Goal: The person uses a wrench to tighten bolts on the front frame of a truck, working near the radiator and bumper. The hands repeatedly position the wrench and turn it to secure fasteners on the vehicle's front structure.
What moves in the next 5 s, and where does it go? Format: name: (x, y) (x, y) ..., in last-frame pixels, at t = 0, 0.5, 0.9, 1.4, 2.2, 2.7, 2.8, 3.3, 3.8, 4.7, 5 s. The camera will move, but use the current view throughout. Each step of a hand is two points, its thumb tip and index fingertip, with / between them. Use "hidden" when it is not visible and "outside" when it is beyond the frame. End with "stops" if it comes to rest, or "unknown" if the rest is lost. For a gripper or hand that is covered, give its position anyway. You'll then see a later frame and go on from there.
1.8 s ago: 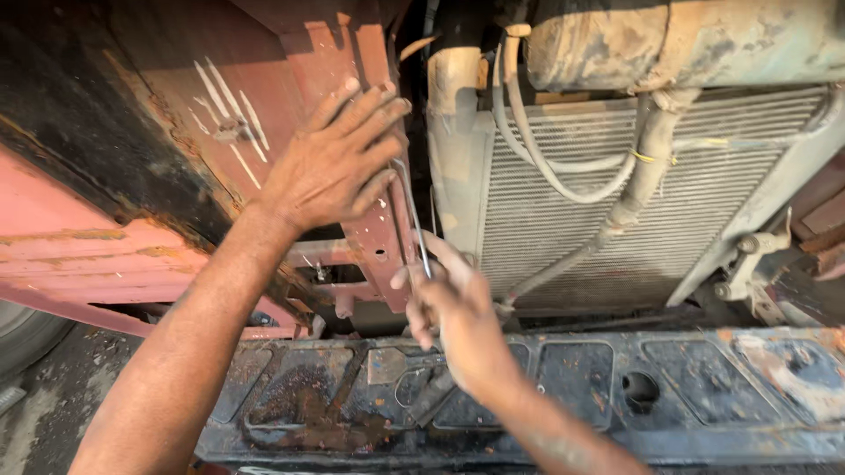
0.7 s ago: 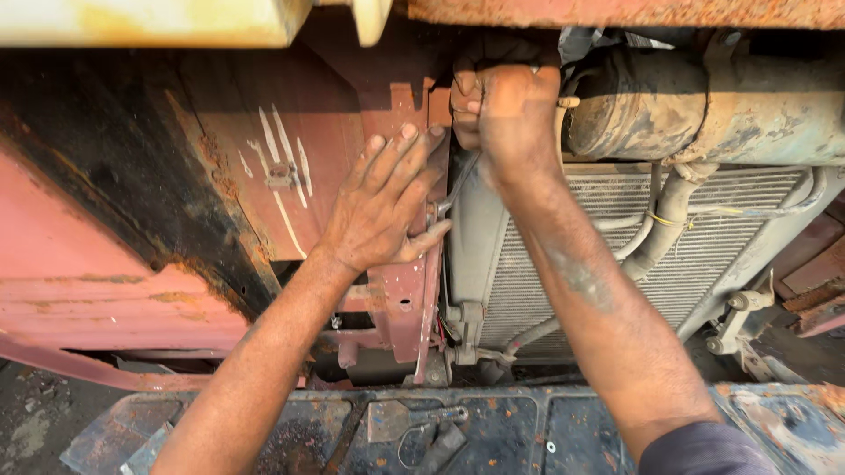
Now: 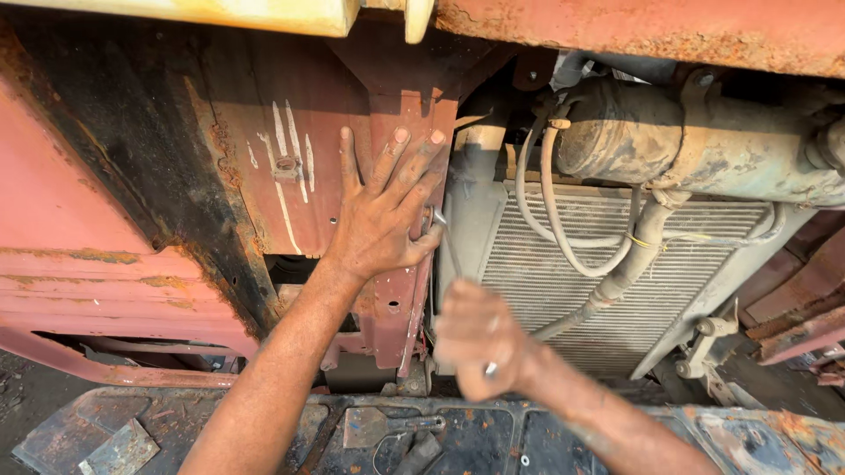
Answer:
silver ring wrench: (458, 277) (485, 216) (494, 167) (480, 264) (464, 274) (473, 266) (489, 204) (504, 178) (493, 252) (484, 251) (477, 166)
right hand: (458, 348)/(464, 357) (481, 203)/(477, 229) (509, 122)/(511, 146) (490, 296)/(484, 319) (464, 330)/(453, 329) (481, 288)/(461, 292) (482, 181)/(473, 202) (516, 142)/(512, 171) (503, 274)/(496, 293) (484, 257)/(475, 274) (479, 110)/(493, 124)

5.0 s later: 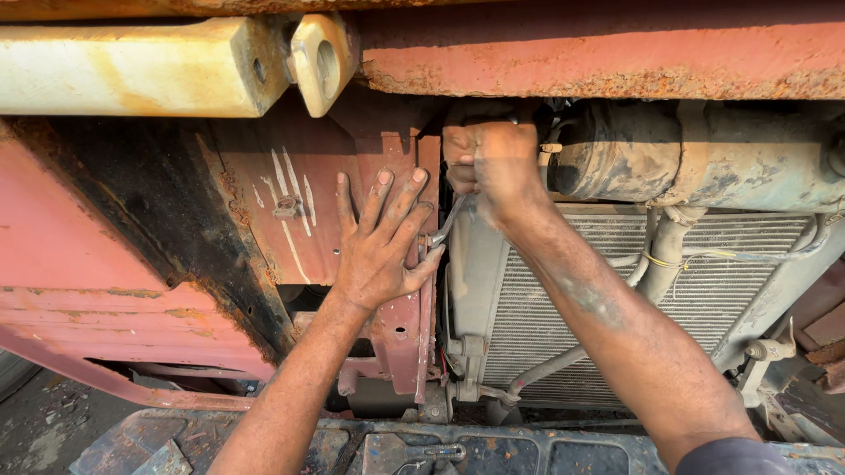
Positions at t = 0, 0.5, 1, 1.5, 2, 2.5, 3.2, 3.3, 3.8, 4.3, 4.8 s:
silver ring wrench: (466, 194) (484, 278) (460, 301) (464, 204) (471, 285) (467, 214) (448, 314) (446, 311) (489, 221) (472, 196) (465, 206)
right hand: (465, 141)/(478, 154) (496, 292)/(487, 313) (462, 338)/(459, 354) (469, 152)/(467, 175) (487, 305)/(478, 325) (455, 160)/(466, 190) (437, 390)/(436, 383) (442, 390)/(442, 378) (515, 181)/(515, 197) (490, 138)/(497, 154) (468, 126)/(463, 172)

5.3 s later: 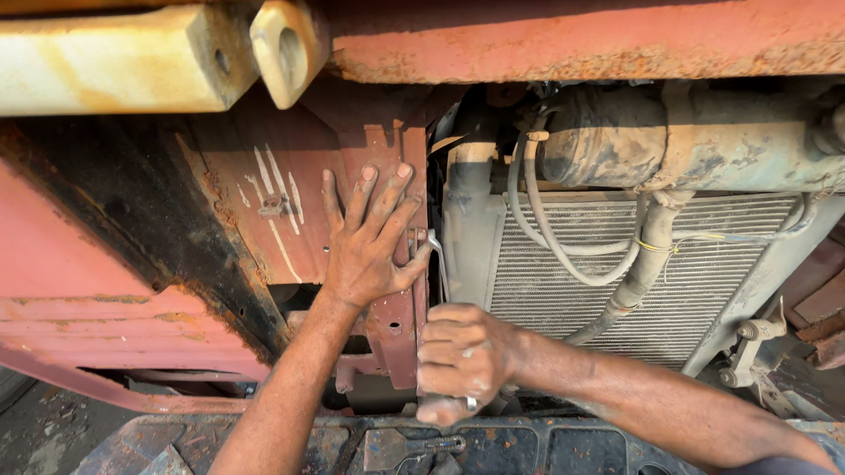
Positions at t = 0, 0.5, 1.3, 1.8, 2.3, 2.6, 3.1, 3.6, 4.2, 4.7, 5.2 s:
silver ring wrench: (446, 301) (464, 205) (438, 301) (468, 220) (455, 193) (449, 215) (446, 304) (463, 219) (448, 281) (483, 265) (450, 197)
right hand: (423, 407)/(454, 374) (493, 116)/(481, 192) (401, 393)/(446, 372) (491, 170)/(487, 230) (463, 108)/(478, 158) (444, 167)/(452, 218) (425, 386)/(454, 374) (476, 160)/(475, 216) (425, 324)/(459, 339) (481, 269)/(448, 274) (439, 115)/(453, 174)

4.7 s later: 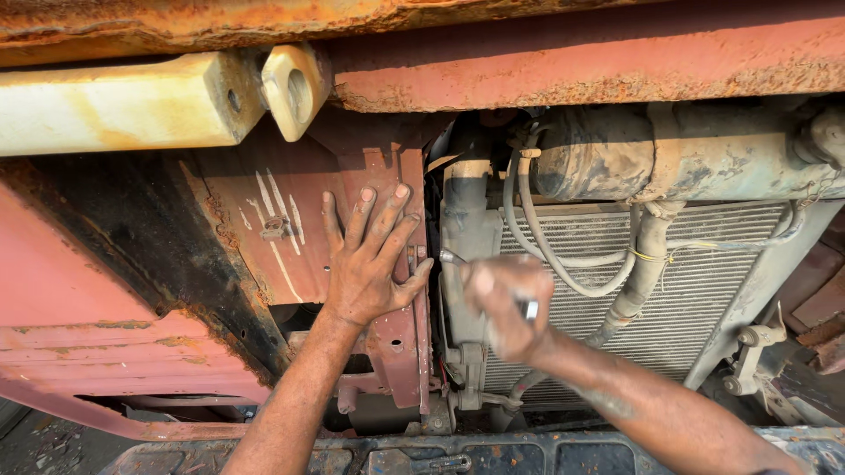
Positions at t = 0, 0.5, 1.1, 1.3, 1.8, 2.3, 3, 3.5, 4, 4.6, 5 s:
silver ring wrench: (482, 278) (447, 213) (446, 311) (479, 304) (458, 221) (447, 223) (447, 296) stops
pink metal prop rod: (422, 336) (422, 336) (422, 336) (422, 336) (422, 336) (422, 336) (422, 336) (410, 338) (417, 326) (419, 313) (418, 319)
left hand: (430, 259)/(415, 220) (430, 257)/(416, 220) (425, 259)/(412, 220) (429, 260)/(415, 222) (425, 259)/(414, 235) (424, 258)/(410, 245) (423, 267)/(413, 244) (424, 311)/(411, 287) (435, 323)/(422, 327) (443, 321)/(427, 329) (438, 331)/(422, 339)
right hand: (481, 283)/(449, 289) (434, 136)/(449, 191) (426, 377)/(457, 381) (471, 337)/(494, 356) (463, 148)/(471, 203) (435, 157)/(449, 208) (438, 334)/(456, 351) (452, 320)/(456, 342) (468, 305)/(462, 327) stops

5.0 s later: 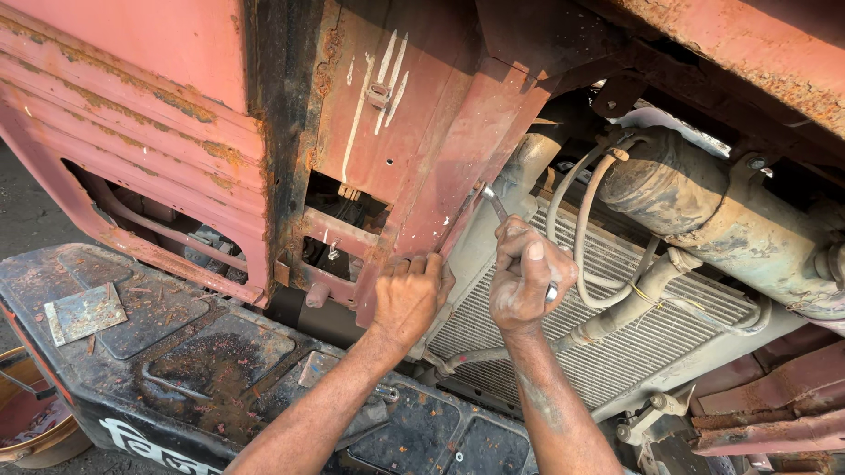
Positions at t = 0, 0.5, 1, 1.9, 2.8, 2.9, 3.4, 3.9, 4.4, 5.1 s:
pink metal prop rod: (444, 251) (434, 344) (442, 341) (436, 261) stops
left hand: (447, 272)/(431, 271) (459, 282)/(443, 275) (461, 253)/(464, 196) (441, 282)/(434, 250) (364, 270)/(369, 237) (366, 271)/(372, 238) (374, 276)/(377, 241) (373, 279)/(376, 235) (377, 290)/(369, 232) (373, 292)/(367, 241)

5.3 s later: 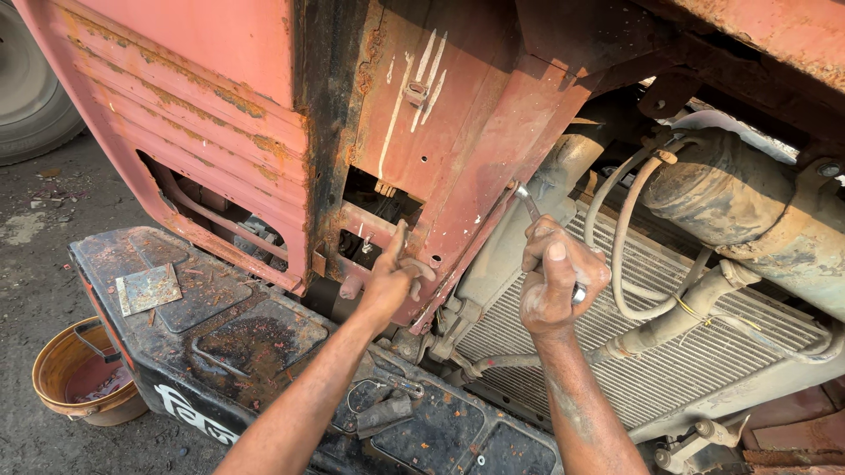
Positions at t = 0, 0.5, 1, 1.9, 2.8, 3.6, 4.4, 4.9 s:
silver ring wrench: (545, 235) (546, 234) (545, 233) (586, 237) (564, 160) (592, 176) (516, 256) (614, 212)
left hand: (412, 272)/(399, 222) (433, 286)/(435, 263) (501, 214)/(523, 169) (498, 208)/(507, 182) stops
right hand: (556, 246)/(528, 266) (550, 257)/(527, 267) (558, 280)/(516, 289) (593, 259)/(594, 273) (642, 72)/(582, 121) (656, 97)/(587, 150) (481, 326)/(485, 324) (677, 171)/(624, 209)

